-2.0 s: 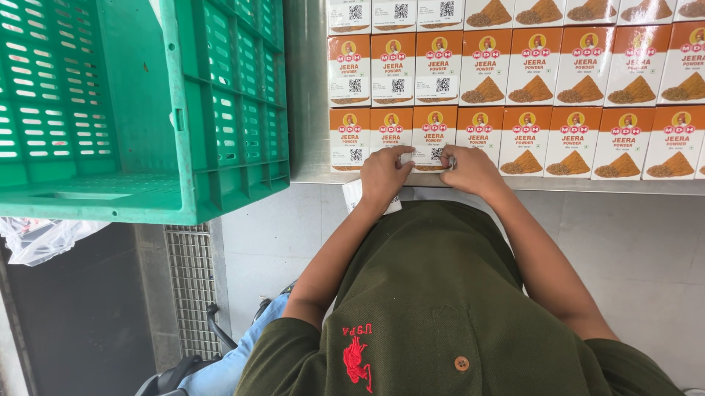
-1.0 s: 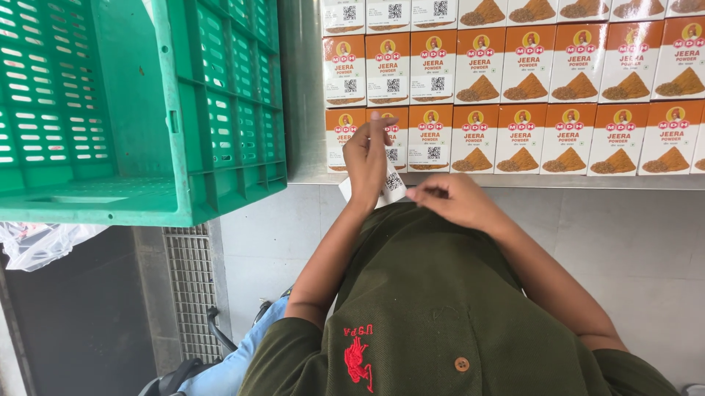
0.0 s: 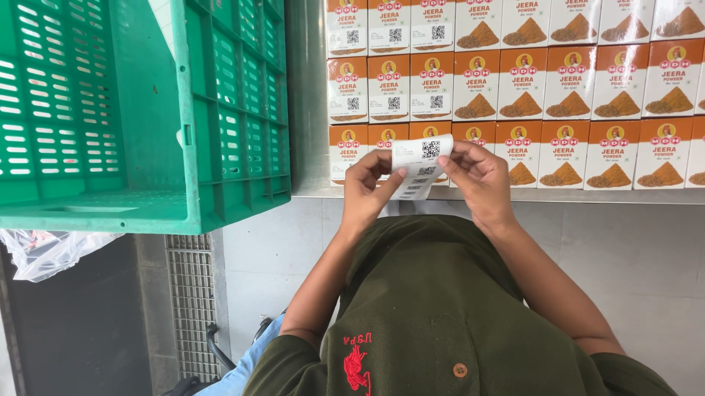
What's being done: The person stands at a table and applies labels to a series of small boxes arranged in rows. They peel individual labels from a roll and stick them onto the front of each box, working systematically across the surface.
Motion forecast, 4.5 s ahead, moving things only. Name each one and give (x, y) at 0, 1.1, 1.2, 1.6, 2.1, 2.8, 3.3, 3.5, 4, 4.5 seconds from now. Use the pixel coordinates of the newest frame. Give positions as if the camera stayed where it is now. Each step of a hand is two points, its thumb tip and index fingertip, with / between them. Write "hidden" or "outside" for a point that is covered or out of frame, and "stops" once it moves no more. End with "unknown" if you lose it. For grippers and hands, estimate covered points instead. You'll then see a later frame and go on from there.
white strip of QR labels: (419, 176) (422, 164) (421, 162) (418, 165) (411, 163) (423, 182) (432, 182) (433, 179) stops
white QR code label: (422, 150) (427, 151) (426, 151) (425, 156) (424, 159) (429, 159) (438, 156) (442, 156) (453, 156) (460, 147)
left hand: (402, 170)/(402, 159) (422, 176)/(398, 169) (423, 178)/(400, 171) (423, 184)/(410, 178) (423, 186)/(413, 180) (427, 183)/(409, 177) stops
right hand: (442, 162)/(440, 147) (428, 181)/(428, 170) (427, 181)/(428, 168) (432, 187)/(435, 179) (431, 190)/(434, 180) (437, 181)/(438, 175) (449, 166)/(451, 161) (453, 162)/(455, 156) (466, 151)/(470, 149) (481, 140)/(487, 139)

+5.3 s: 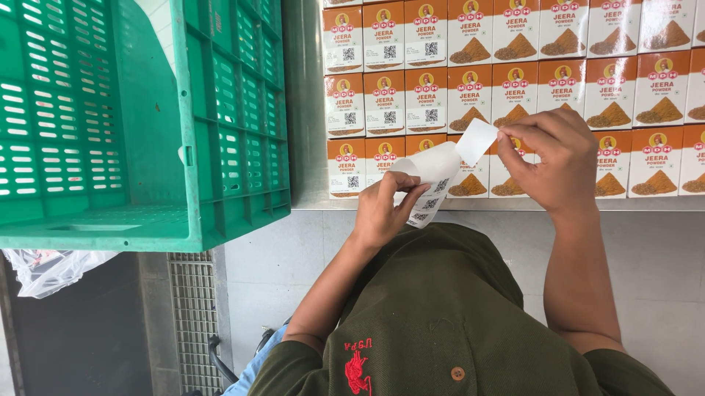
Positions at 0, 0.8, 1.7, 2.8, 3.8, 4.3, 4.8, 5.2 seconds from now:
white strip of QR labels: (434, 181) (373, 181) (395, 210) (414, 195) (407, 200) (404, 188) (400, 155) (394, 135)
white QR code label: (476, 141) (497, 136) (487, 129) (458, 134) (464, 131) (469, 107) (473, 48) (469, 8)
left hand: (425, 186)/(406, 182) (345, 162)/(355, 159) (431, 158)/(430, 157) (451, 137)/(447, 138) (454, 136)/(449, 136) (446, 116)/(437, 117) (445, 59)/(440, 62) (445, 22)/(438, 26)
right hand: (503, 131)/(507, 135) (523, 128)/(528, 129) (504, 128)/(510, 124) (458, 149)/(464, 143) (474, 135)/(464, 138) (487, 116)/(487, 114) (494, 57)/(494, 57) (488, 14)/(490, 17)

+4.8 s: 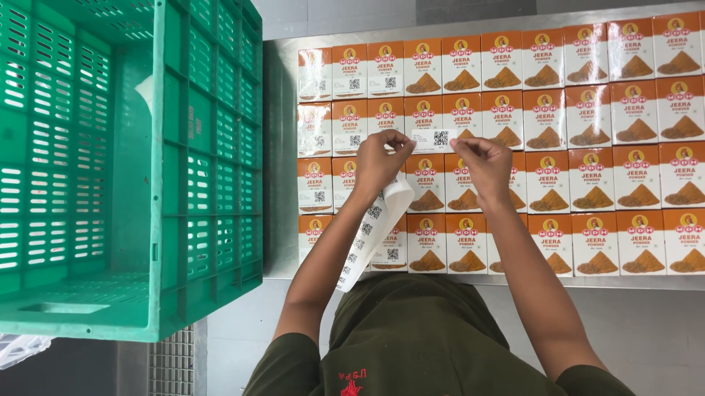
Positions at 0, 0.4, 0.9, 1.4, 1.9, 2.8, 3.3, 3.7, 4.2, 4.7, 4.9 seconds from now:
white strip of QR labels: (374, 225) (371, 203) (375, 188) (377, 187) (379, 186) (383, 183) (382, 184) (379, 192) (385, 216) (372, 255) (367, 258)
white QR code label: (433, 140) (431, 102) (426, 83) (425, 77) (426, 78) (423, 79) (424, 80) (423, 83) (418, 88) stops
left hand: (412, 145)/(408, 145) (413, 109)/(408, 112) (410, 92)/(406, 96) (410, 87)/(405, 91) (410, 86)/(404, 92) (409, 88)/(403, 92) (407, 89)/(401, 93) (404, 96)/(397, 102) (402, 142)/(398, 149) (375, 203)/(376, 206) (370, 206)/(371, 208)
right hand: (453, 143)/(454, 142) (449, 105)/(451, 107) (442, 87)/(446, 90) (440, 80)/(444, 84) (441, 80)/(445, 84) (439, 82)/(444, 85) (439, 85)/(446, 91) (444, 86)/(448, 93) (436, 145)/(440, 143) (384, 119)/(405, 82) (388, 114)/(412, 79)

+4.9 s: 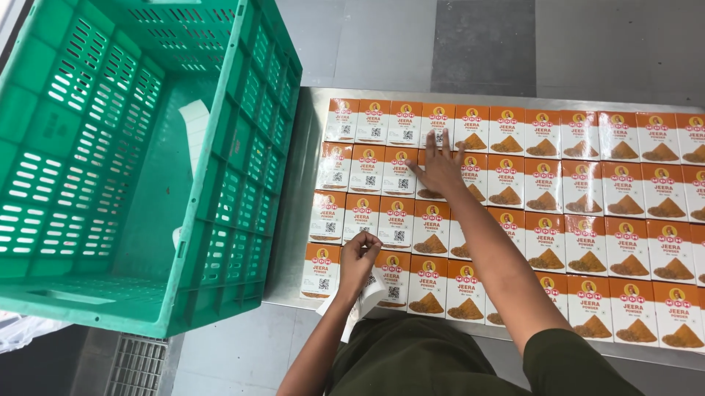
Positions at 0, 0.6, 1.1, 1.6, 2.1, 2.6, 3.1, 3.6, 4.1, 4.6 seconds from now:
white strip of QR labels: (369, 295) (378, 285) (398, 284) (415, 306) (420, 315) (405, 330) (388, 326) (389, 328) (390, 324) (394, 318)
white QR code label: hidden hidden (405, 252) (433, 271) (434, 269) (423, 277) (406, 273) (407, 274) (406, 268) (412, 266)
left hand: (378, 245)/(379, 247) (377, 248)/(382, 242) (402, 237)/(398, 229) (415, 277)/(403, 256) (420, 287)/(417, 275) (416, 295)/(418, 285) (402, 293)/(405, 286) (404, 293)/(406, 287) (406, 285)/(409, 276) (411, 278)/(413, 272)
right hand: (404, 161)/(430, 133) (423, 183)/(436, 156) (431, 271)/(435, 251) (446, 293)/(460, 272) (446, 294)/(457, 283) (423, 296)/(427, 285) (413, 296)/(413, 286) (415, 292)/(416, 286) (414, 286)/(416, 278) (420, 278)/(422, 271)

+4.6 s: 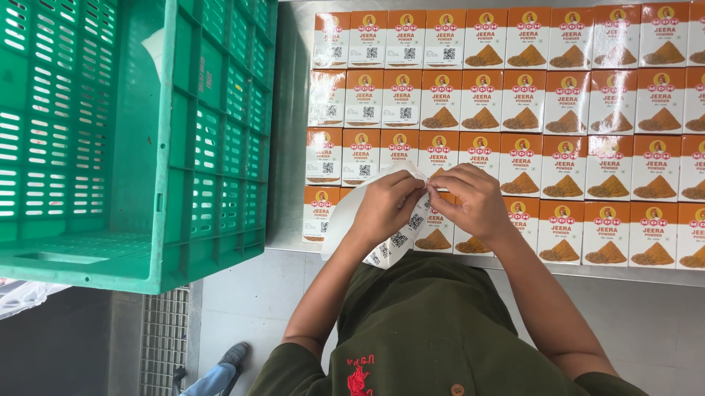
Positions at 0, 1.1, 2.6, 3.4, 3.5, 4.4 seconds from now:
white strip of QR labels: (404, 233) (404, 233) (400, 225) (386, 217) (387, 220) (394, 227)
white QR code label: (421, 179) (422, 177) (473, 152) (480, 159) (469, 162) (433, 185)
left hand: (421, 192)/(422, 186) (422, 192)/(423, 185) (411, 184)/(409, 178) (374, 179)/(384, 178) (382, 173)/(387, 177) (425, 177)/(428, 177)
right hand: (431, 191)/(432, 182) (431, 189)/(432, 182) (493, 149)/(496, 147) (497, 154)/(501, 151) (487, 156)/(492, 153) (437, 188)/(442, 185)

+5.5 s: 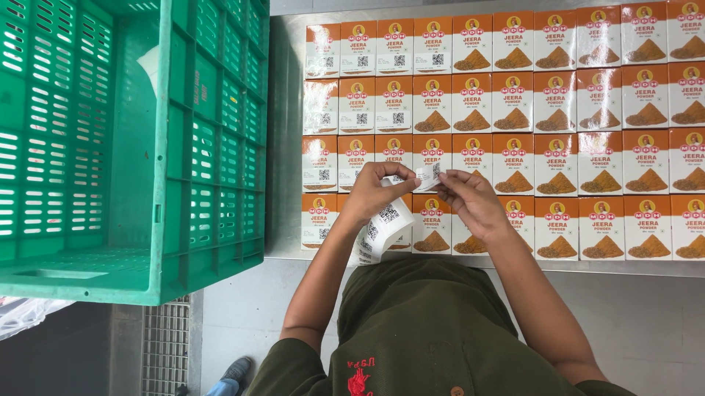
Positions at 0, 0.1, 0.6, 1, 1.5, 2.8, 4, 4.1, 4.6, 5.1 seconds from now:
white strip of QR labels: (383, 225) (383, 225) (378, 220) (379, 206) (383, 198) (388, 192) stops
white QR code label: (428, 175) (430, 173) (429, 160) (432, 138) (429, 121) (431, 113) stops
left hand: (418, 184)/(415, 185) (415, 182)/(413, 182) (410, 167)/(406, 166) (413, 142)/(406, 143) (413, 127)/(407, 130) (415, 119)/(409, 123) stops
right hand: (448, 177)/(440, 176) (449, 177)/(444, 173) (451, 167)/(451, 163) (452, 143)/(452, 143) (446, 124)/(448, 125) (447, 114)/(451, 116) (447, 116)/(451, 116) (447, 115)/(451, 117) (444, 117)/(450, 115) (417, 132)/(422, 106)

